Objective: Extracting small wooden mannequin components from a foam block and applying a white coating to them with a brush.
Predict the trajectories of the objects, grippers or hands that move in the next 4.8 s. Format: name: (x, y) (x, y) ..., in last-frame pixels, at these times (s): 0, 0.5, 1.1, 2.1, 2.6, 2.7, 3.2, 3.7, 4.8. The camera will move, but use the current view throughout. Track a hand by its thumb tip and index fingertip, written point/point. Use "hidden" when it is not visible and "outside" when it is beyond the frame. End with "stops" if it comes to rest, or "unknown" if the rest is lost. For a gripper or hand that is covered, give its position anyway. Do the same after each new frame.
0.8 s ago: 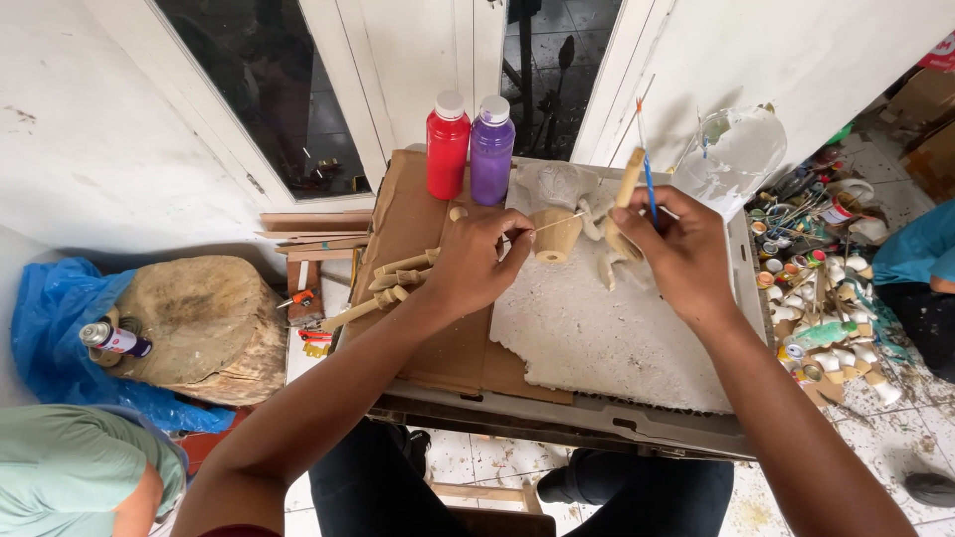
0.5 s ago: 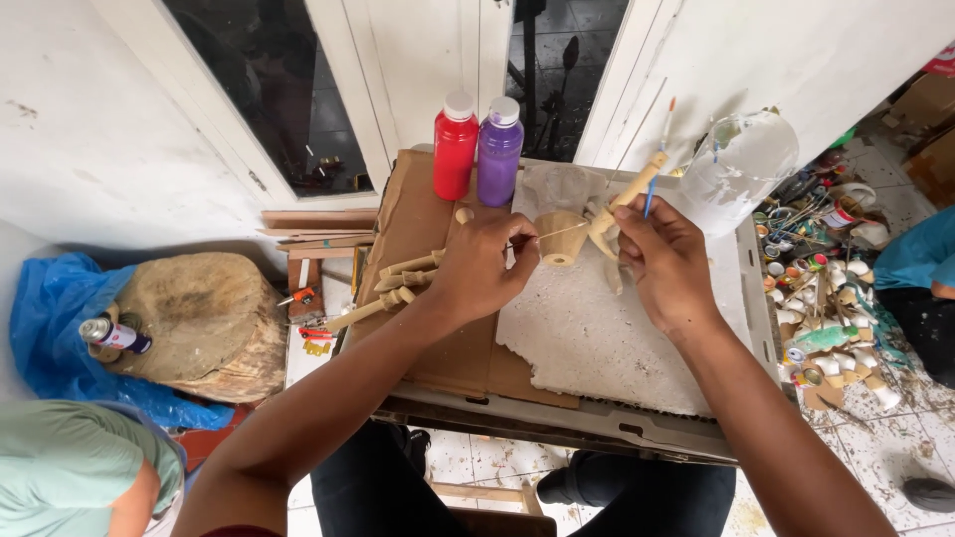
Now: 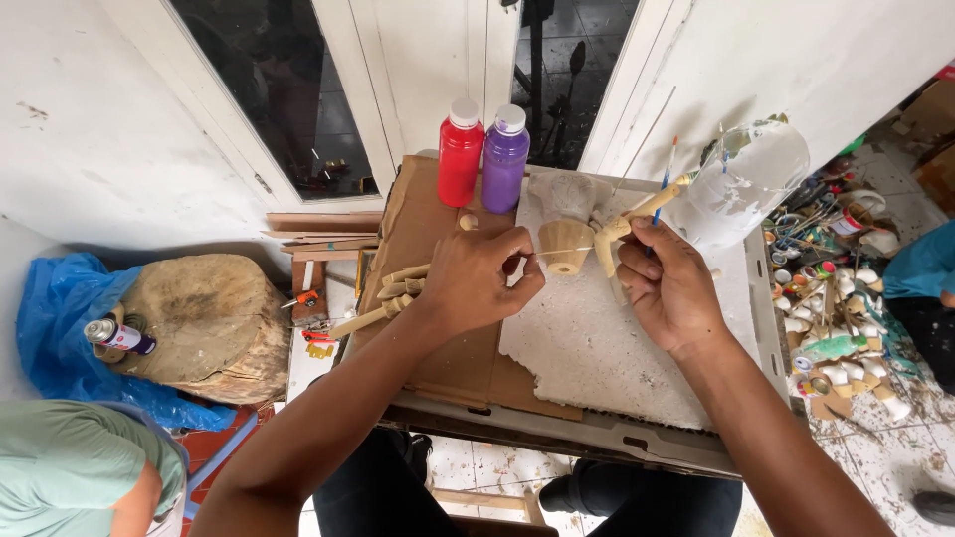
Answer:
jointed wooden mannequin limb: (639, 212) (638, 216) (641, 212) (640, 214) (639, 213) (640, 215) (636, 209) (630, 172) (655, 99)
blue paintbrush: (662, 191) (668, 194) (672, 192) (661, 218) (659, 219) (660, 220) (657, 201) (648, 191) (813, 142)
thin wooden holding stick: (555, 252) (559, 255) (562, 254) (567, 253) (570, 258) (571, 257) (564, 253) (553, 219) (575, 173)
left hand: (529, 257)/(519, 266) (534, 263)/(528, 271) (535, 262)/(528, 270) (540, 259)/(549, 264) (545, 266)/(554, 270) (544, 264)/(553, 269) (533, 260)/(548, 258) (529, 234)/(539, 230) (560, 199)/(566, 179)
right hand: (637, 224)/(635, 230) (639, 219)/(639, 229) (639, 217)/(638, 224) (636, 218)/(637, 223) (638, 221)/(636, 224) (639, 221)/(637, 225) (634, 217)/(630, 230) (646, 235)/(629, 207) (817, 126)/(810, 141)

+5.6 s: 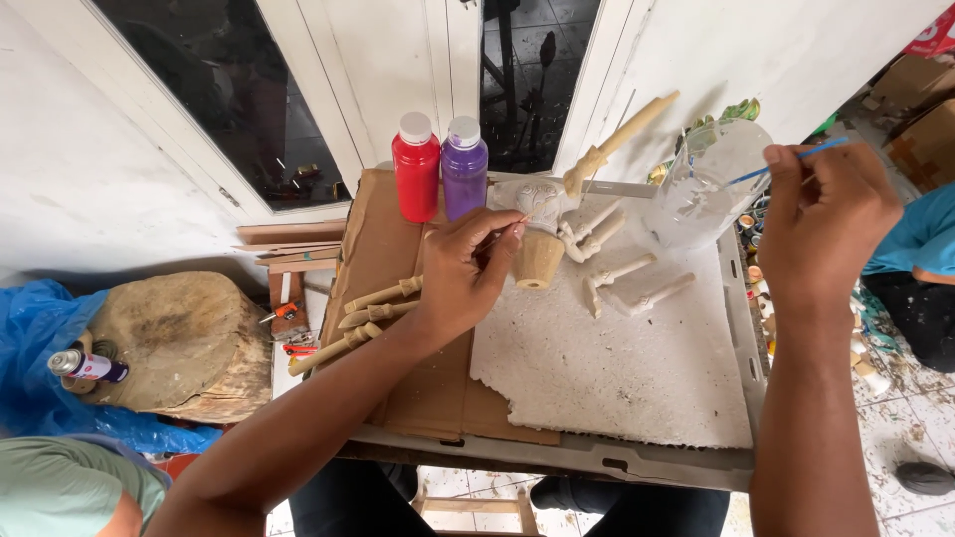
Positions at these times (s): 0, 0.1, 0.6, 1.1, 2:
jointed wooden mannequin limb: (616, 140) (618, 152) (619, 175) (627, 191) (629, 195)
blue paintbrush: (776, 166) (808, 161) (821, 168) (709, 227) (681, 236)
thin wooden holding stick: (537, 213) (540, 222) (545, 228) (551, 240) (551, 239)
left hand: (517, 229)/(526, 220) (517, 233)/(524, 225) (522, 243)/(529, 233) (525, 250)/(539, 237) (525, 253)/(538, 241)
right hand: (776, 147)/(793, 196) (817, 133)/(805, 170) (884, 161)/(839, 162) (739, 220)/(705, 226) (689, 231)/(664, 239)

